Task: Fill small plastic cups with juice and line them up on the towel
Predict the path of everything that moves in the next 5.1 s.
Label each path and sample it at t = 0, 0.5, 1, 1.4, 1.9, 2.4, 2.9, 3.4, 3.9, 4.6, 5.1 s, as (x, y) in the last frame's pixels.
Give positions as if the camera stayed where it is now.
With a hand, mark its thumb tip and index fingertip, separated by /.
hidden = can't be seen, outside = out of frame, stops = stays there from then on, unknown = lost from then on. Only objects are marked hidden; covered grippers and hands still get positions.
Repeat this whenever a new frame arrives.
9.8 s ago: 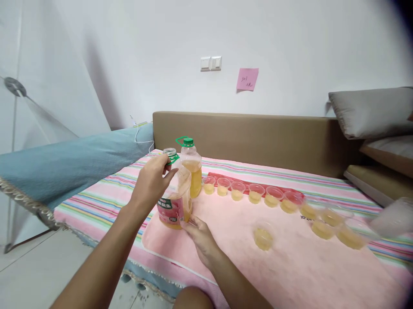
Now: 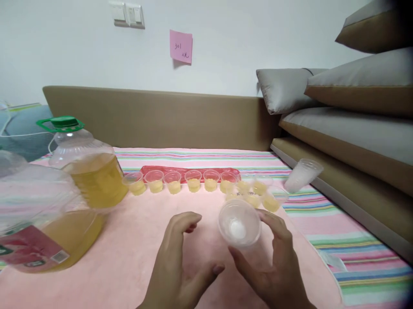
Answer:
stack of clear plastic cups: (239, 224) (218, 233) (225, 236) (238, 223) (312, 199) (332, 202) (324, 204) (325, 205) stops
small clear plastic cup: hidden hidden (208, 234) (181, 204) (181, 226) (193, 236) (194, 234) (193, 234) (192, 238) (192, 238) (202, 231)
left hand: (218, 259)/(201, 222) (218, 249)/(195, 213) (212, 244)/(193, 214) (168, 212)/(143, 196) (183, 231)/(166, 197) (193, 244)/(183, 208) (193, 243)/(184, 208) (195, 236)/(182, 206) (172, 210)/(175, 213) (168, 210)/(169, 210) (169, 211)/(169, 209)
right hand: (239, 242)/(259, 215) (232, 246)/(229, 225) (229, 244)/(226, 227) (238, 233)/(248, 213) (294, 212)/(348, 194) (315, 203)/(364, 199) (314, 205)/(345, 203) (312, 208)/(349, 206) (327, 208)/(358, 200) (191, 250)/(204, 216) (200, 236)/(213, 209)

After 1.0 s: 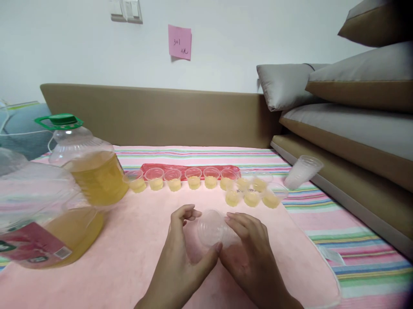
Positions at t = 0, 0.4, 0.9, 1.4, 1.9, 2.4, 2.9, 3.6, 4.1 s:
stack of clear plastic cups: (225, 232) (238, 219) (312, 195) (331, 198) (324, 200) (324, 201) stops
small clear plastic cup: (208, 230) (181, 201) (181, 222) (193, 232) (194, 230) (193, 230) (193, 234) (193, 234) (203, 227)
left hand: (212, 240)/(193, 210) (169, 209)/(143, 193) (183, 227)/(167, 194) (193, 240)/(183, 204) (193, 239)/(184, 204) (195, 232)/(182, 203) (172, 207)/(175, 210) (168, 207)/(169, 207) (169, 208)/(169, 206)
right hand: (229, 239)/(226, 223) (238, 229)/(248, 209) (294, 207)/(347, 190) (314, 199)/(363, 195) (313, 201)/(344, 199) (311, 204)/(348, 202) (326, 203)/(357, 196) (192, 245)/(204, 212) (200, 232)/(213, 205)

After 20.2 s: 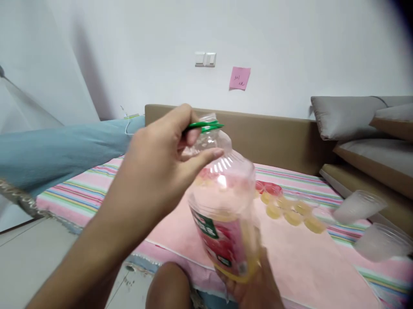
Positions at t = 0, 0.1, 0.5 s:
open juice jug with pink label: (224, 206) (193, 186) (161, 178)
left hand: (219, 152)/(190, 151) (195, 148)/(164, 148) (159, 152)/(143, 154)

